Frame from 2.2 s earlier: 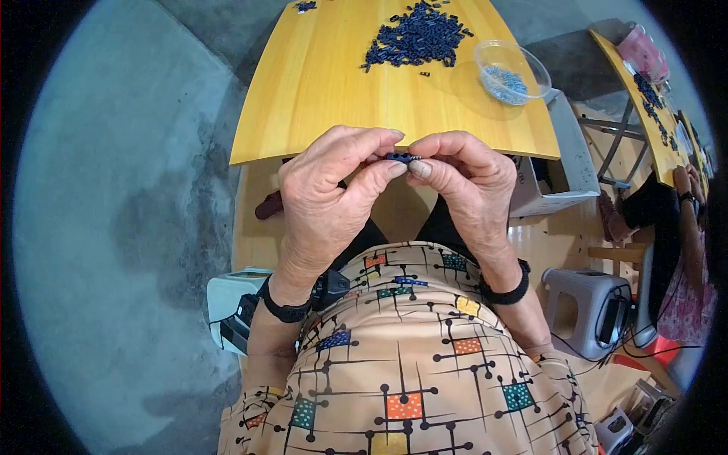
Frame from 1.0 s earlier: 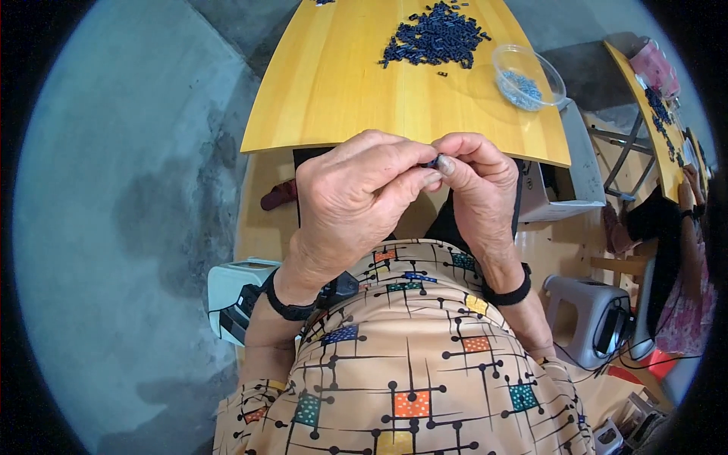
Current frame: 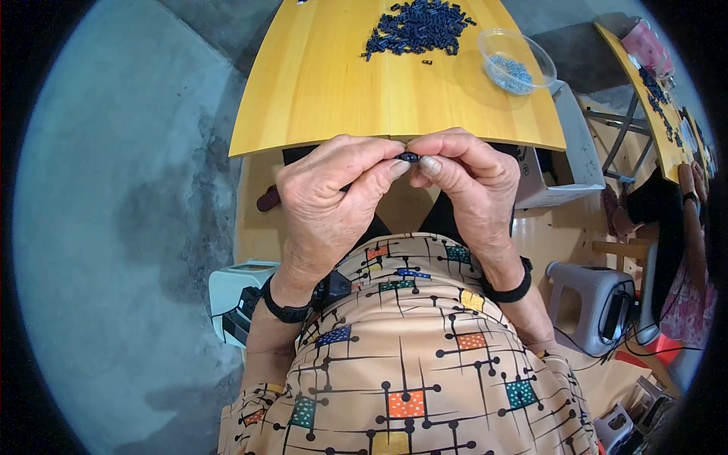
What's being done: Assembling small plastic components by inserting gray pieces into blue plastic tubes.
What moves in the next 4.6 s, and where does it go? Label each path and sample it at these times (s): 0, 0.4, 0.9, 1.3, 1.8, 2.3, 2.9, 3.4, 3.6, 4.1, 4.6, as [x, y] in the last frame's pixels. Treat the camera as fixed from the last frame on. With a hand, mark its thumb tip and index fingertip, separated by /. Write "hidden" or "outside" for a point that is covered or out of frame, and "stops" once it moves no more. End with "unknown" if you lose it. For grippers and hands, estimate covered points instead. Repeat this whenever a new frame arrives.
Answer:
dark blue plastic tube: [406, 157] [406, 158] [402, 158] [403, 156] [400, 151] [391, 151] [402, 156] [412, 153] [412, 156] [417, 159] [408, 155]
small gray ribbed insert: hidden [417, 157] [412, 159] [411, 155] [410, 155] [422, 160] [435, 153] [427, 154] [426, 155] [423, 160] [416, 156]
left hand: [396, 165]/[392, 146] [397, 165]/[393, 147] [395, 166]/[390, 149] [387, 157]/[393, 144] [385, 154]/[394, 141] [377, 157]/[380, 142] [395, 163]/[392, 147] [401, 161]/[399, 144] [401, 162]/[400, 145] [405, 168]/[403, 152] [399, 163]/[395, 146]
right hand: [418, 163]/[415, 145] [428, 154]/[413, 145] [426, 159]/[409, 147] [428, 151]/[404, 143] [423, 154]/[403, 145] [434, 157]/[411, 145] [448, 151]/[432, 143] [446, 156]/[433, 142] [443, 157]/[430, 144] [434, 160]/[422, 151] [429, 158]/[413, 152]

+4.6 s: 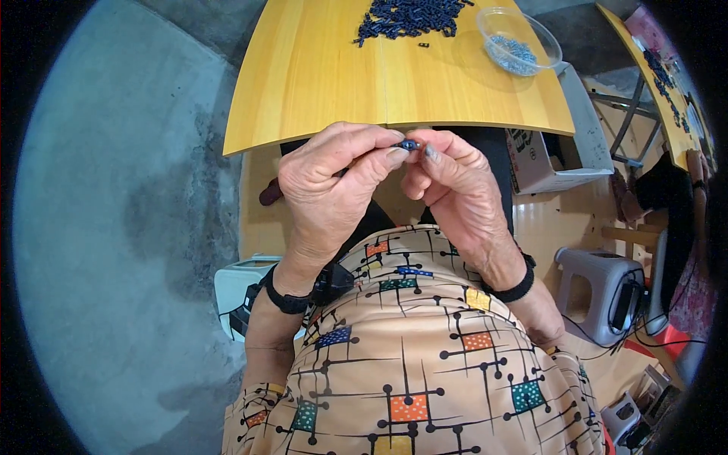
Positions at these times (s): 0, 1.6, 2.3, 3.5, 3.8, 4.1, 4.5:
dark blue plastic tube: [406, 144] [361, 117] [335, 135] [351, 167] [353, 174] [351, 177] [358, 181]
small gray ribbed insert: [414, 146] [363, 117] [338, 134] hidden hidden hidden hidden
small dark plastic plug: [423, 44] [423, 44] [410, 56] [357, 164] [362, 172] [361, 175] [364, 180]
left hand: [396, 154]/[391, 136] [359, 126]/[358, 114] [333, 145]/[329, 129] [349, 177]/[340, 161] [350, 181]/[341, 166] [348, 182]/[340, 168] [354, 189]/[347, 172]
right hand: [429, 148]/[412, 141] [428, 50]/[433, 44] [416, 55]/[414, 59] [373, 155]/[366, 153] [370, 165]/[368, 163] [369, 168]/[368, 167] [373, 171]/[365, 169]

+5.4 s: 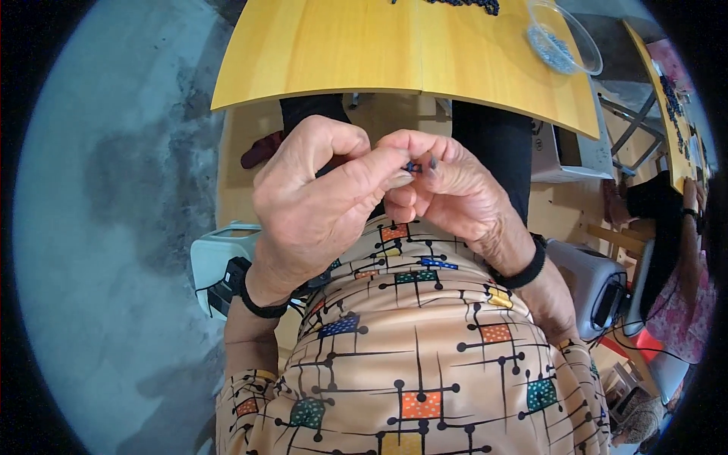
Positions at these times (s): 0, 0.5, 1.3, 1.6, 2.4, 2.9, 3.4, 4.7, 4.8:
dark blue plastic tube: [409, 167] [417, 152] [428, 122] hidden hidden hidden hidden hidden hidden
small dark plastic plug: [419, 168] [437, 158] hidden hidden hidden hidden hidden hidden hidden
left hand: [395, 179]/[397, 147] [386, 166]/[391, 171] [408, 108]/[421, 126] [427, 111]/[437, 129] [444, 109]/[443, 117] [465, 103]/[461, 120] [513, 107]/[508, 117] [381, 3]/outside [383, 5]/[380, 1]
right hand: [431, 156]/[380, 149] [460, 157]/[400, 139] [429, 131]/[406, 104] [436, 125]/[413, 116] [458, 109]/[433, 116] [490, 103]/[441, 108] [532, 107]/[498, 116] [604, 125]/[598, 114] [587, 116]/[582, 104]

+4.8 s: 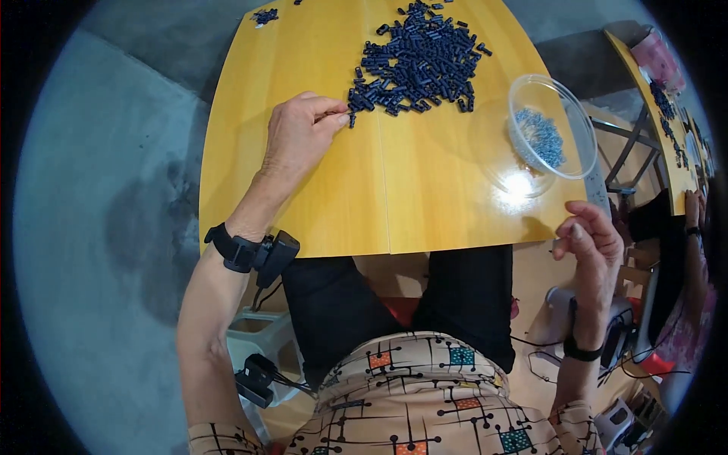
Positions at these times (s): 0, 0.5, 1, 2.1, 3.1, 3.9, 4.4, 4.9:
dark blue plastic tube: hidden hidden hidden hidden [350, 132] [383, 161] [405, 180] [409, 179]
small dark plastic plug: [351, 121] [351, 121] [351, 121] [351, 121] [363, 137] hidden hidden [426, 177]
left hand: [342, 119]/[340, 112] [334, 115]/[333, 112] [343, 105]/[345, 96] [343, 110]/[343, 106] [347, 136]/[350, 124] [397, 178]/[409, 158] [404, 188]/[414, 143] [411, 190]/[411, 162]
right hand: [575, 223]/[571, 205] [471, 212]/[468, 187] [410, 192]/[403, 164] [425, 202]/[420, 188] [422, 201]/[419, 189] [421, 193]/[421, 182] [426, 184]/[427, 176] [438, 176]/[432, 173]

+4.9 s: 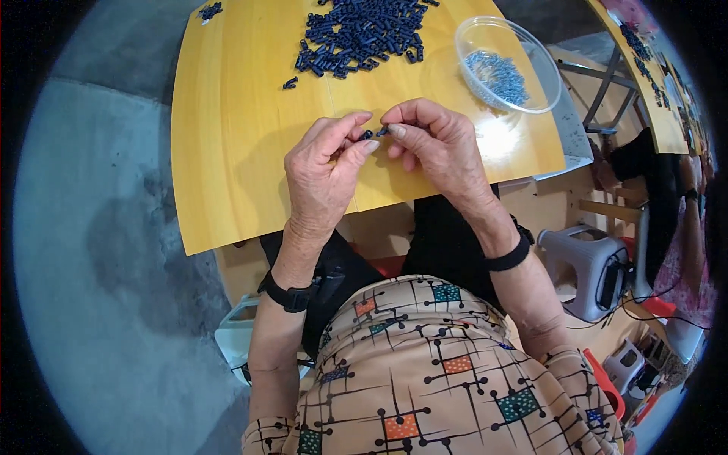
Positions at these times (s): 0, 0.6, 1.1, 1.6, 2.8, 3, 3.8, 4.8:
dark blue plastic tube: [366, 135] [365, 137] [363, 143] [369, 143] [369, 139] [370, 139] [369, 151] [374, 295]
small dark plastic plug: [383, 131] [382, 134] [379, 112] [381, 105] stops
small gray ribbed insert: hidden hidden hidden hidden hidden hidden [471, 111] [387, 287]
left hand: [370, 145]/[365, 118] [368, 144]/[363, 130] [362, 148]/[359, 136] [369, 148]/[367, 137] [370, 145]/[368, 134] [369, 144]/[367, 134] [370, 155]/[364, 142] [371, 292]/[366, 290]
right hand: [395, 128]/[388, 126] [394, 130]/[387, 127] [393, 124]/[400, 114] [508, 71]/[503, 65] [496, 66]/[496, 69] [493, 71]/[494, 72] [489, 88]/[474, 98] [394, 285]/[385, 284]

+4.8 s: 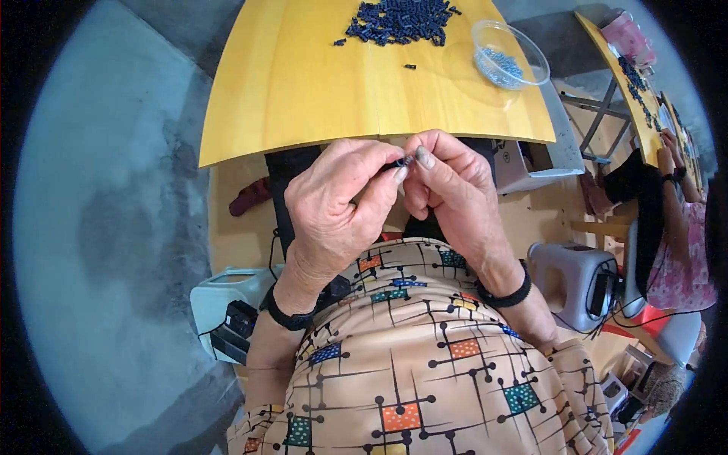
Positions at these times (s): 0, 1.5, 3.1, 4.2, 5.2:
dark blue plastic tube: [397, 164] [411, 209] [419, 212] [412, 201] [421, 192]
small gray ribbed insert: [409, 159] [422, 204] [425, 209] [426, 196] [429, 186]
left hand: [393, 165]/[392, 152] [406, 218]/[402, 202] [410, 218]/[409, 204] [406, 207]/[403, 191] [410, 197]/[412, 186]
right hand: [417, 152]/[406, 160] [431, 201]/[417, 193] [432, 202]/[425, 200] [439, 189]/[428, 191] [438, 183]/[431, 178]

